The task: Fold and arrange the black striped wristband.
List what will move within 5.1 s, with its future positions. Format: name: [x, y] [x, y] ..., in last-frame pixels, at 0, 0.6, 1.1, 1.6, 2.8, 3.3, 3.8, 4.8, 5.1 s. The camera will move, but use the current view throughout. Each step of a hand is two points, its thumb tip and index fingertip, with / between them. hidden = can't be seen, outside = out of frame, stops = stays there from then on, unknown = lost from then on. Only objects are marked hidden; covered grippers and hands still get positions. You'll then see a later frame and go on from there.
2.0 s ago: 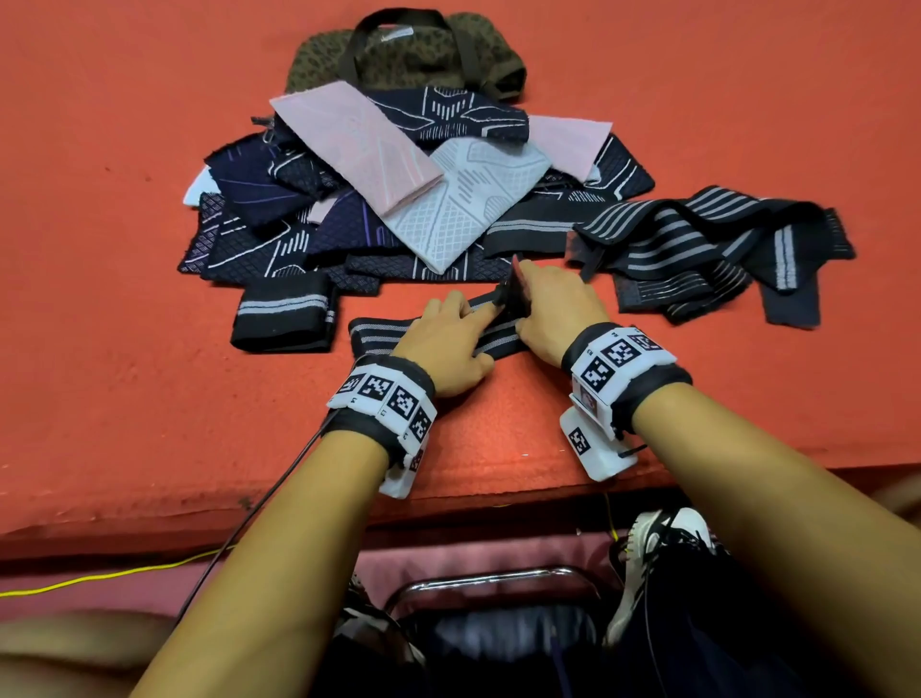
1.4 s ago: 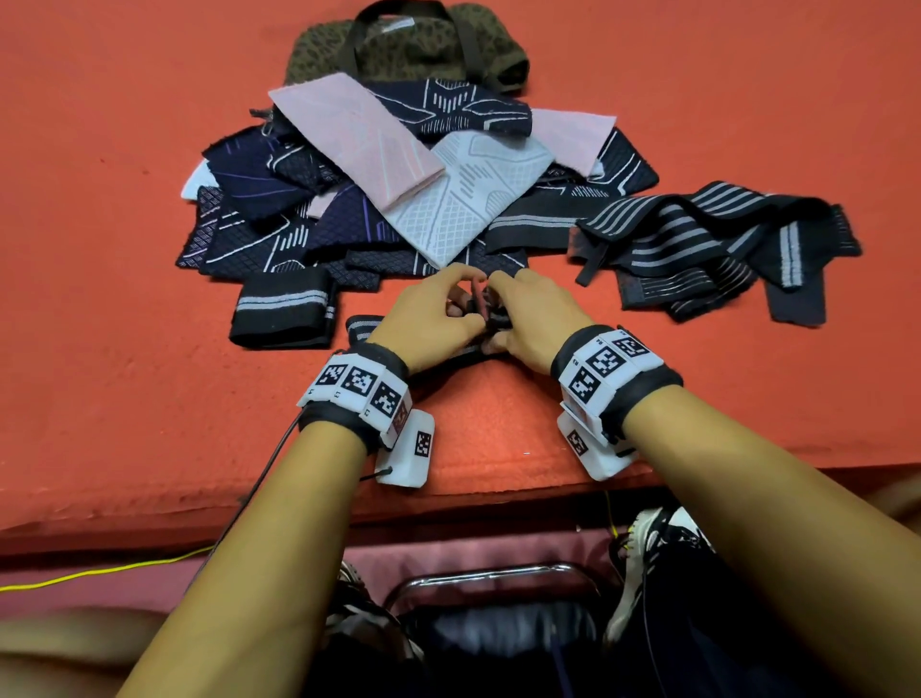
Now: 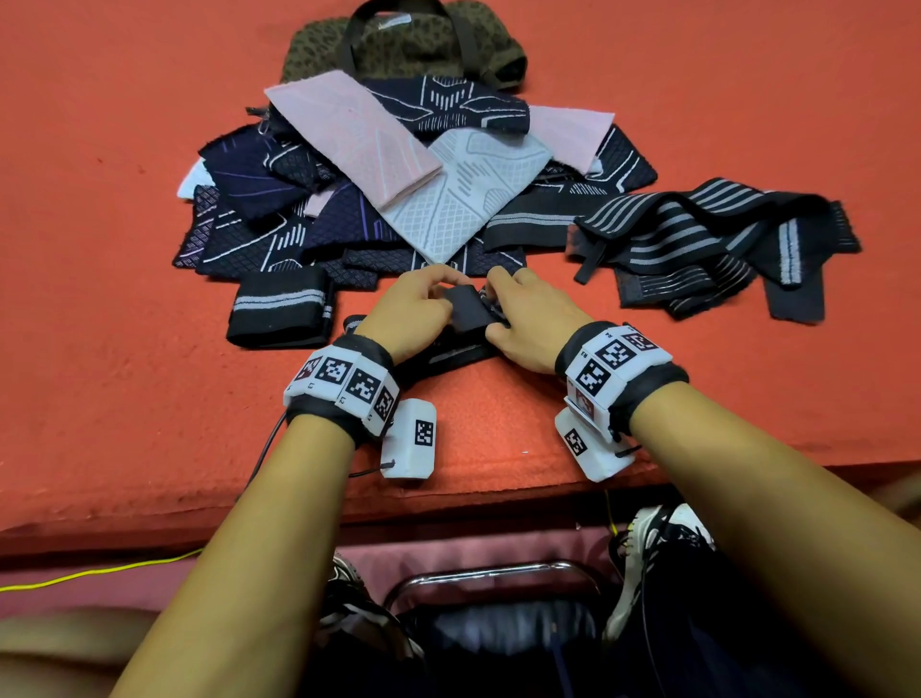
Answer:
black wristband with wide grey stripes: [460, 335] [459, 337] [463, 339] [459, 336] [469, 308] [431, 309] [423, 323] [428, 302] [391, 271]
left hand: [442, 314]/[473, 293] [443, 309]/[465, 304] [463, 323]/[469, 305] [451, 324]/[454, 300] [448, 314]/[471, 311] [420, 284]/[403, 311] [403, 304]/[389, 325] [422, 295]/[389, 283] [384, 267]/[374, 252]
right hand: [491, 324]/[494, 297] [487, 331]/[478, 293] [485, 319]/[467, 299] [474, 327]/[474, 309] [477, 331]/[489, 282] [446, 339]/[432, 277] [460, 339]/[430, 297] [455, 305]/[440, 279] [422, 288]/[409, 251]

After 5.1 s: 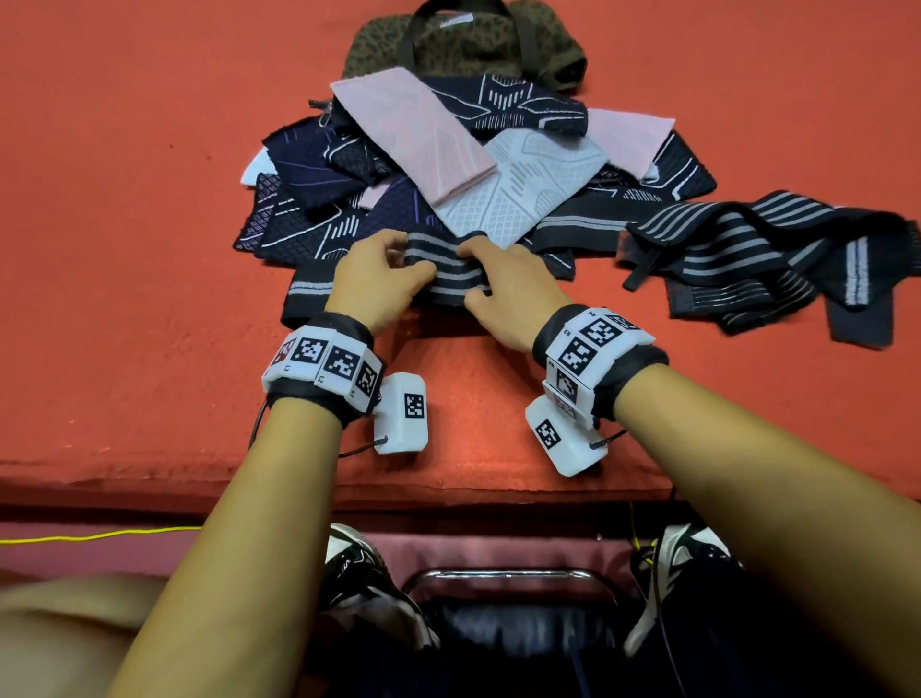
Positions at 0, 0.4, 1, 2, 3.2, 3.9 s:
black wristband with wide grey stripes: [443, 269] [381, 244] [327, 266] [345, 273] [317, 278] [317, 278]
black wristband with thin white stripes: [741, 301] [741, 301] [741, 301] [741, 301] [741, 301] [699, 306]
left hand: [436, 265]/[426, 249] [368, 236]/[356, 200] [310, 276]/[296, 239] [321, 274]/[325, 266] [599, 287]/[600, 273] [678, 306]/[681, 286]
right hand: [471, 288]/[461, 250] [407, 269]/[396, 234] [354, 279]/[363, 242] [369, 308]/[340, 258] [663, 273]/[677, 239] [759, 290]/[773, 268]

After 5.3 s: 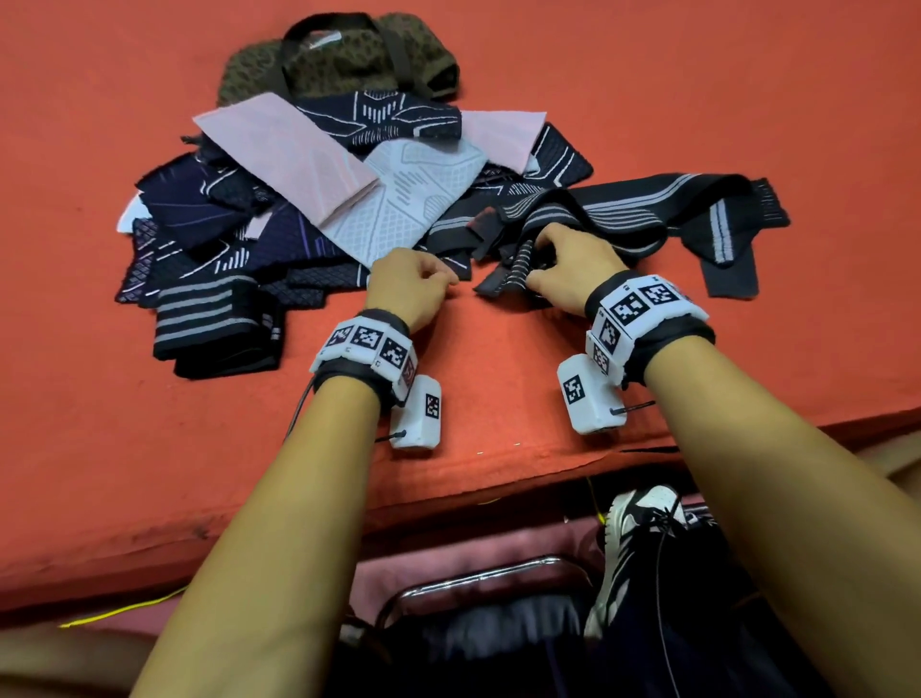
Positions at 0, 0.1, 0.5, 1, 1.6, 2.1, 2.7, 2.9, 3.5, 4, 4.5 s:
black wristband with thin white stripes: [515, 271] [515, 271] [504, 293] [471, 300] [412, 326] [409, 326] [435, 320] [439, 319] [447, 324] [447, 327] [484, 309]
black wristband with wide grey stripes: [590, 217] [586, 220] [570, 231] stops
left hand: [443, 275]/[459, 279] [459, 284]/[471, 275] [490, 291]/[491, 273] [439, 308]/[447, 272] [342, 316]/[332, 312] [325, 317]/[318, 304] [322, 330]/[334, 305] [336, 334]/[349, 309] [332, 332]/[348, 301] [339, 330]/[335, 293] [349, 284]/[339, 272]
right hand: [530, 276]/[537, 249] [514, 290]/[530, 247] [511, 283]/[513, 277] [484, 303]/[481, 260] [461, 299]/[446, 278] [460, 322]/[463, 286] [518, 315]/[516, 267] [518, 313]/[506, 266] [529, 292]/[544, 296] [457, 323]/[437, 309] [400, 365]/[405, 315]

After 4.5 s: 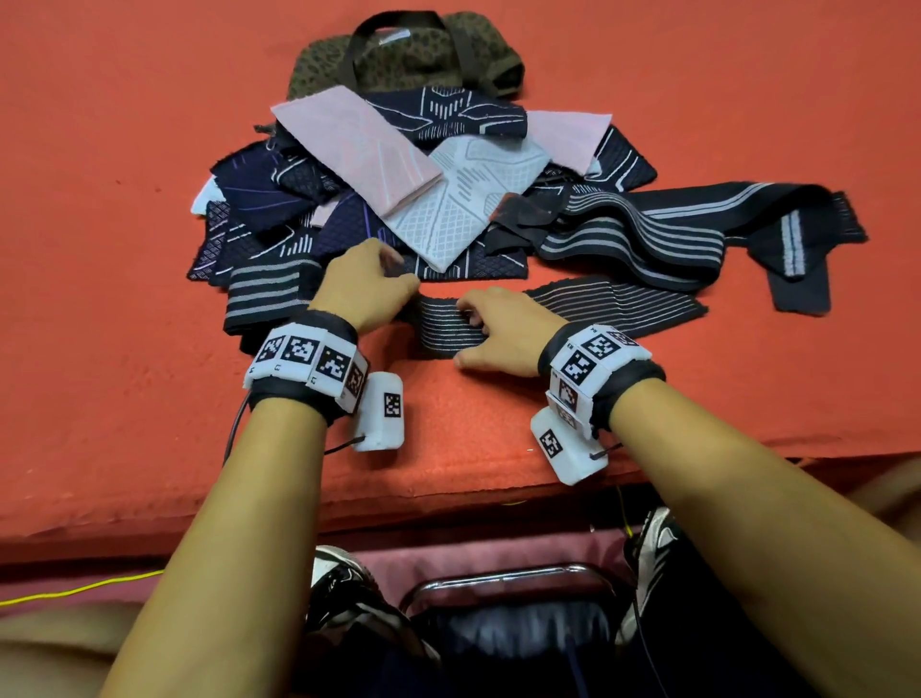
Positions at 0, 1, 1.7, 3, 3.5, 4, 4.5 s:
black wristband with thin white stripes: [532, 311] [502, 325] [501, 326] [498, 314] [497, 314] [499, 316] [483, 311]
left hand: [412, 277]/[402, 264] [458, 321]/[452, 330] [472, 317]/[457, 339] [455, 316]/[450, 307] [442, 302]/[439, 300] [442, 317]/[432, 316] [426, 303]/[413, 296]
right hand: [456, 359]/[461, 311] [532, 291]/[526, 287] [543, 295]/[540, 292] [565, 293]/[567, 300] [563, 290]/[562, 296] [568, 289]/[571, 296] [553, 294]/[559, 301]

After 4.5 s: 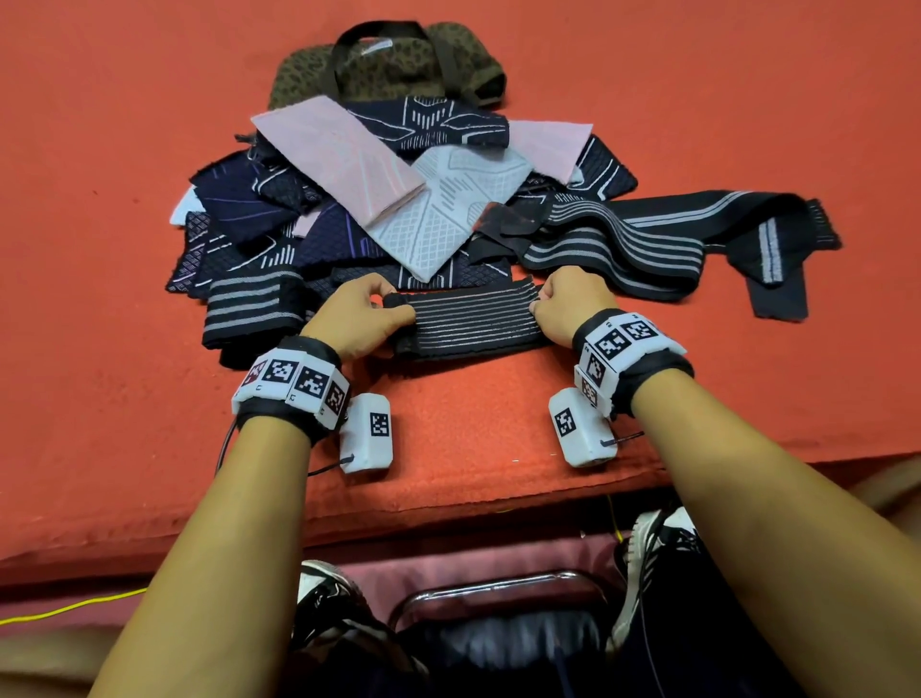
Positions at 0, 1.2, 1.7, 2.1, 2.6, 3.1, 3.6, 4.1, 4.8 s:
black wristband with thin white stripes: [468, 321] [472, 327] [471, 332] [451, 336] [471, 335] [470, 335] [498, 317] [505, 320] [485, 323]
left hand: [410, 313]/[397, 307] [408, 316]/[394, 314] [415, 331]/[396, 313] [405, 336]/[384, 325] [443, 285]/[426, 286] [443, 324]/[460, 287] [504, 366]/[483, 288] [504, 362]/[492, 307] [464, 322]/[445, 295]
right hand: [538, 303]/[543, 310] [554, 298]/[561, 307] [548, 302]/[548, 288] [453, 352]/[439, 327] [466, 298]/[474, 322] [479, 334]/[481, 327] [530, 302]/[535, 304] [529, 307]/[549, 285] [522, 322]/[507, 320]

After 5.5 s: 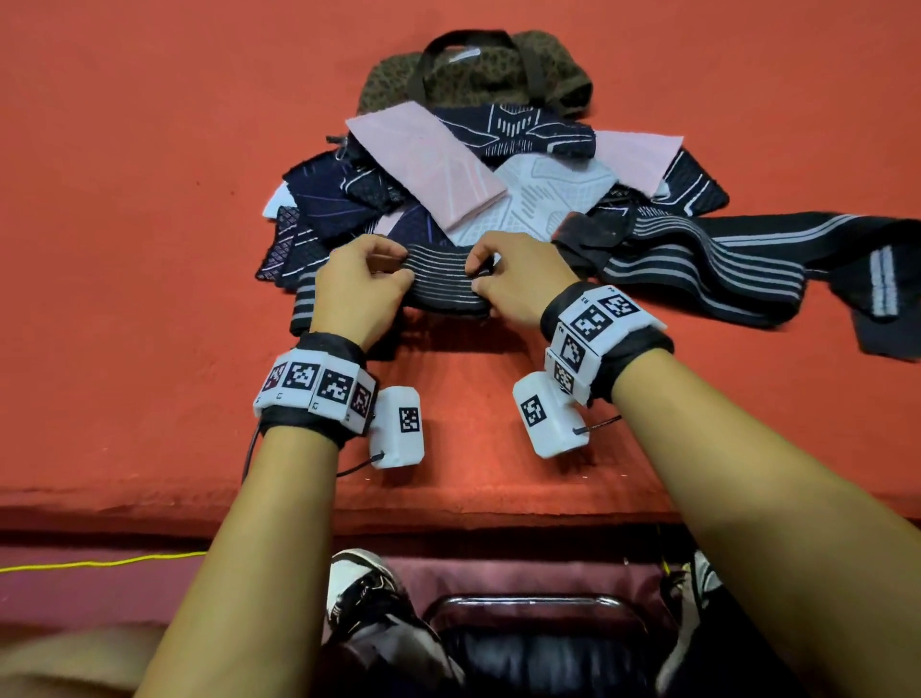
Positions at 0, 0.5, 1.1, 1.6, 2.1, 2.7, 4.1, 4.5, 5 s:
black wristband with thin white stripes: [443, 278] [355, 273] [330, 275] [348, 281] [337, 282] stops
black wristband with wide grey stripes: [698, 265] [698, 265] [698, 265] [698, 265] [698, 265] [710, 259] [564, 316] [572, 315] [557, 348]
left hand: [405, 271]/[405, 254] [315, 274]/[318, 258] [293, 294]/[299, 276] [313, 276]/[322, 264] [472, 271]/[479, 259] [557, 317]/[556, 290] [505, 336]/[504, 312] [495, 336]/[494, 339] [492, 312]/[482, 335]
right hand: [477, 282]/[468, 274] [390, 270]/[376, 255] [354, 276]/[350, 241] [375, 273]/[369, 265] [581, 283]/[578, 276] [667, 301]/[658, 248] [548, 324]/[560, 332] [529, 359]/[512, 331] [530, 314]/[544, 311]

